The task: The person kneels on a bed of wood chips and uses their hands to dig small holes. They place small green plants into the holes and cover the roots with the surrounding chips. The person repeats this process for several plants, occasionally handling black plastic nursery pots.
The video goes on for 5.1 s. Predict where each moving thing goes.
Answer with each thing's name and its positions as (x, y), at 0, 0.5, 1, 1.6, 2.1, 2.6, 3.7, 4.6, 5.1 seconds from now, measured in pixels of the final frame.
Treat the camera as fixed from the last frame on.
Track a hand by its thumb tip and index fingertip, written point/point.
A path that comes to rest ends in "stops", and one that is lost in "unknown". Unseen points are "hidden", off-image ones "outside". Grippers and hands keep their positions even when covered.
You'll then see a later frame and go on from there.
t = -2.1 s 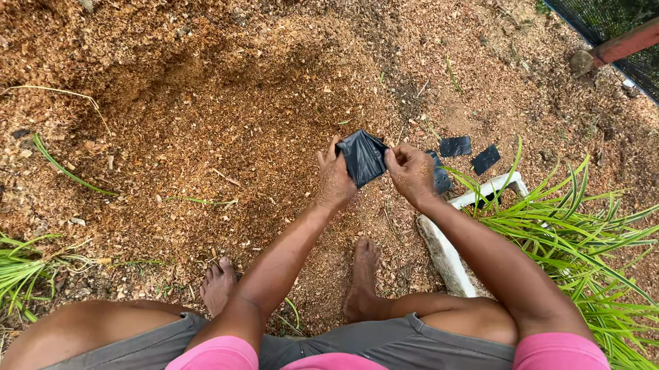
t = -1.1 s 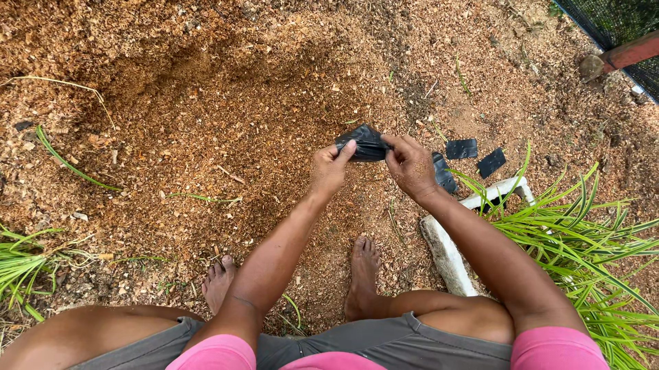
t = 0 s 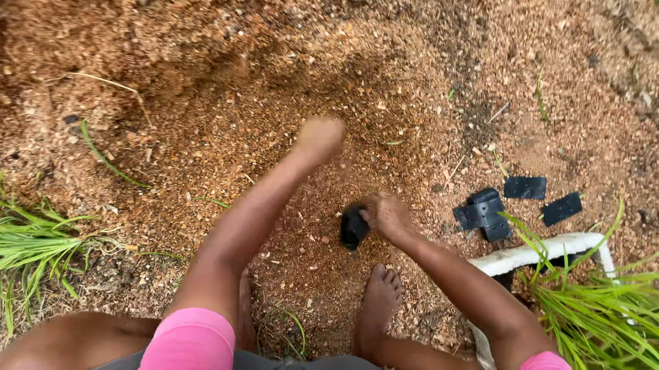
black plastic nursery bag: (353, 226) (360, 217) (371, 198) (360, 200) (365, 192) (373, 193) (372, 196) (378, 206) (378, 202)
left hand: (336, 146)/(335, 146) (272, 78)/(249, 56) (286, 160)/(277, 138) (377, 166)/(351, 164) (311, 185)/(311, 175) (354, 210)/(361, 204) (313, 190)/(313, 187) (363, 227)/(376, 215) (371, 217)/(373, 212)
right hand: (363, 212)/(361, 209) (375, 223)/(359, 219) (384, 214)/(376, 191) (367, 213)/(363, 199) (377, 206)/(373, 185) (380, 207)/(378, 195) (389, 200)/(390, 201) (390, 205)/(394, 211) (384, 203)/(383, 210)

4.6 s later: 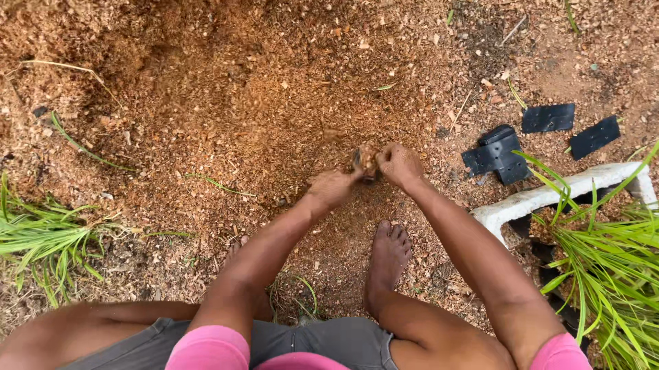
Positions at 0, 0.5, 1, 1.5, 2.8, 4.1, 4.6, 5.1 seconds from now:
black plastic nursery bag: (366, 162) (360, 159) (364, 164) (369, 166) (381, 162) (365, 170) (366, 173) (359, 170)
striped spider plant seedling: hidden hidden hidden hidden outside (478, 146) (471, 149) (383, 167)
left hand: (348, 187)/(363, 173) (355, 176)/(359, 169) (369, 187)/(369, 171) (370, 190)/(371, 178) (23, 191)/(39, 198) (356, 187)/(368, 169) (359, 184)/(360, 173) (335, 187)/(350, 171)
right hand: (379, 161)/(386, 166) (370, 158)/(372, 167) (371, 164)/(373, 173) (374, 166)/(375, 175) (432, 169)/(437, 164) (433, 163)/(437, 174) (422, 167)/(430, 166) (368, 176)/(379, 166)

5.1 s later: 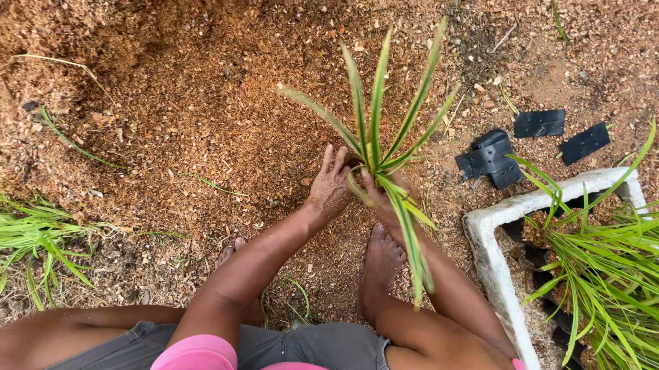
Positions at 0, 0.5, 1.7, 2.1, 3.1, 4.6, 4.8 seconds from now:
black plastic nursery bag: (355, 170) (354, 169) (363, 175) (361, 173) (350, 173) (360, 183) (368, 171)
striped spider plant seedling: (379, 164) (359, 210) (372, 210) (370, 202) (372, 195) (366, 152) (370, 141)
left hand: (331, 186)/(347, 171) (332, 185)/(346, 174) (362, 176)/(361, 168) (337, 159)/(345, 154) (312, 173)/(322, 163) (330, 185)/(327, 162) (349, 184)/(345, 157)
right hand: (364, 174)/(375, 164) (357, 204)/(351, 191) (381, 193)/(374, 189) (372, 193)/(366, 185) (370, 182)/(363, 169) (360, 170)/(383, 176) (373, 178)/(381, 178)

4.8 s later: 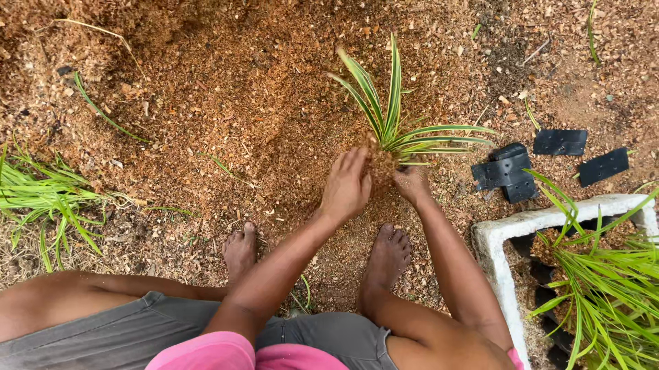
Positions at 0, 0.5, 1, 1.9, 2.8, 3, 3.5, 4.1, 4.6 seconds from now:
black plastic nursery bag: (384, 170) (382, 180) (385, 185) (387, 185) (388, 188) (383, 185) (388, 193) stops
striped spider plant seedling: (389, 140) (385, 158) (389, 164) (395, 167) (404, 165) (398, 168) (400, 178) (400, 175) (396, 178)
left hand: (368, 179)/(366, 152) (365, 174)/(368, 177) (374, 175)/(377, 156) (370, 190)/(380, 179) (377, 185)/(377, 169) (368, 183)/(375, 173) (379, 182)/(377, 170) (376, 166)/(380, 153) (373, 178)/(383, 184)
right hand: (388, 176)/(396, 178) (400, 180)/(400, 180) (386, 190)/(385, 190) (381, 184)/(402, 164) (400, 185)/(395, 162) (403, 173)/(391, 162) (405, 188)/(395, 192) (395, 201)/(392, 191) (392, 194)/(400, 182)

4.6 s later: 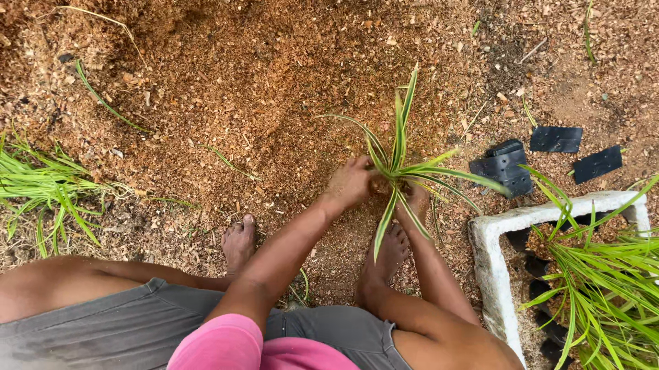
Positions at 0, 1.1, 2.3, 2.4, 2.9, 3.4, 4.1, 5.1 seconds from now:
black plastic nursery bag: (386, 184) (401, 170) (394, 188) (394, 185) (385, 182) (412, 214) outside hidden
striped spider plant seedling: (395, 171) (389, 190) (390, 209) (395, 207) (399, 193) (439, 221) outside hidden
left hand: (373, 169)/(383, 176) (390, 172)/(397, 164) (390, 183)/(397, 173) (387, 181)/(394, 167) (355, 177)/(352, 176) (390, 187)/(411, 174) (371, 159)/(380, 153) (400, 184)/(418, 174)
right hand: (391, 187)/(400, 175) (401, 194)/(410, 161) (394, 213)/(394, 206) (393, 208)/(393, 201) (404, 218)/(398, 208) (432, 224)/(422, 218) outside (475, 188)/(480, 171)

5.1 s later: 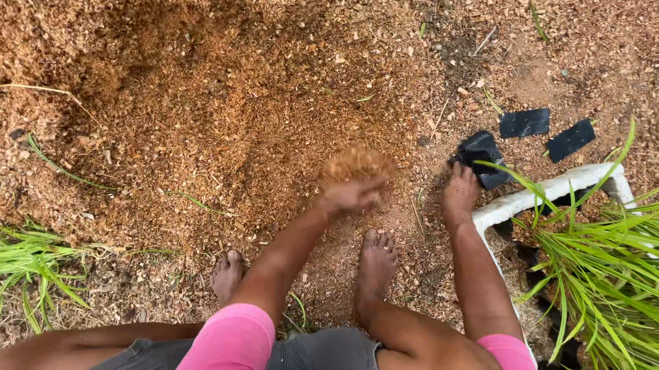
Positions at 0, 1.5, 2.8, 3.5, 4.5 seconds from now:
flat black plastic nursery bag: (470, 156) (430, 206) (317, 151) (351, 127) (322, 120)
flat black plastic nursery bag: (463, 160) (429, 219) stops
loose long green leaf: (64, 171) (64, 171) (64, 171) (64, 171) (168, 117)
thin dry yellow stalk: (49, 89) (49, 89) (49, 89) (49, 89) (112, 101)
left hand: (375, 192)/(391, 178) (332, 98)/(316, 80) (231, 225)/(228, 222) (144, 187)/(144, 193) (160, 123)/(164, 128)
right hand: (453, 180)/(455, 162) (449, 209)/(456, 208) (329, 161)/(326, 152) (358, 128)/(362, 128) (333, 129)/(333, 101)

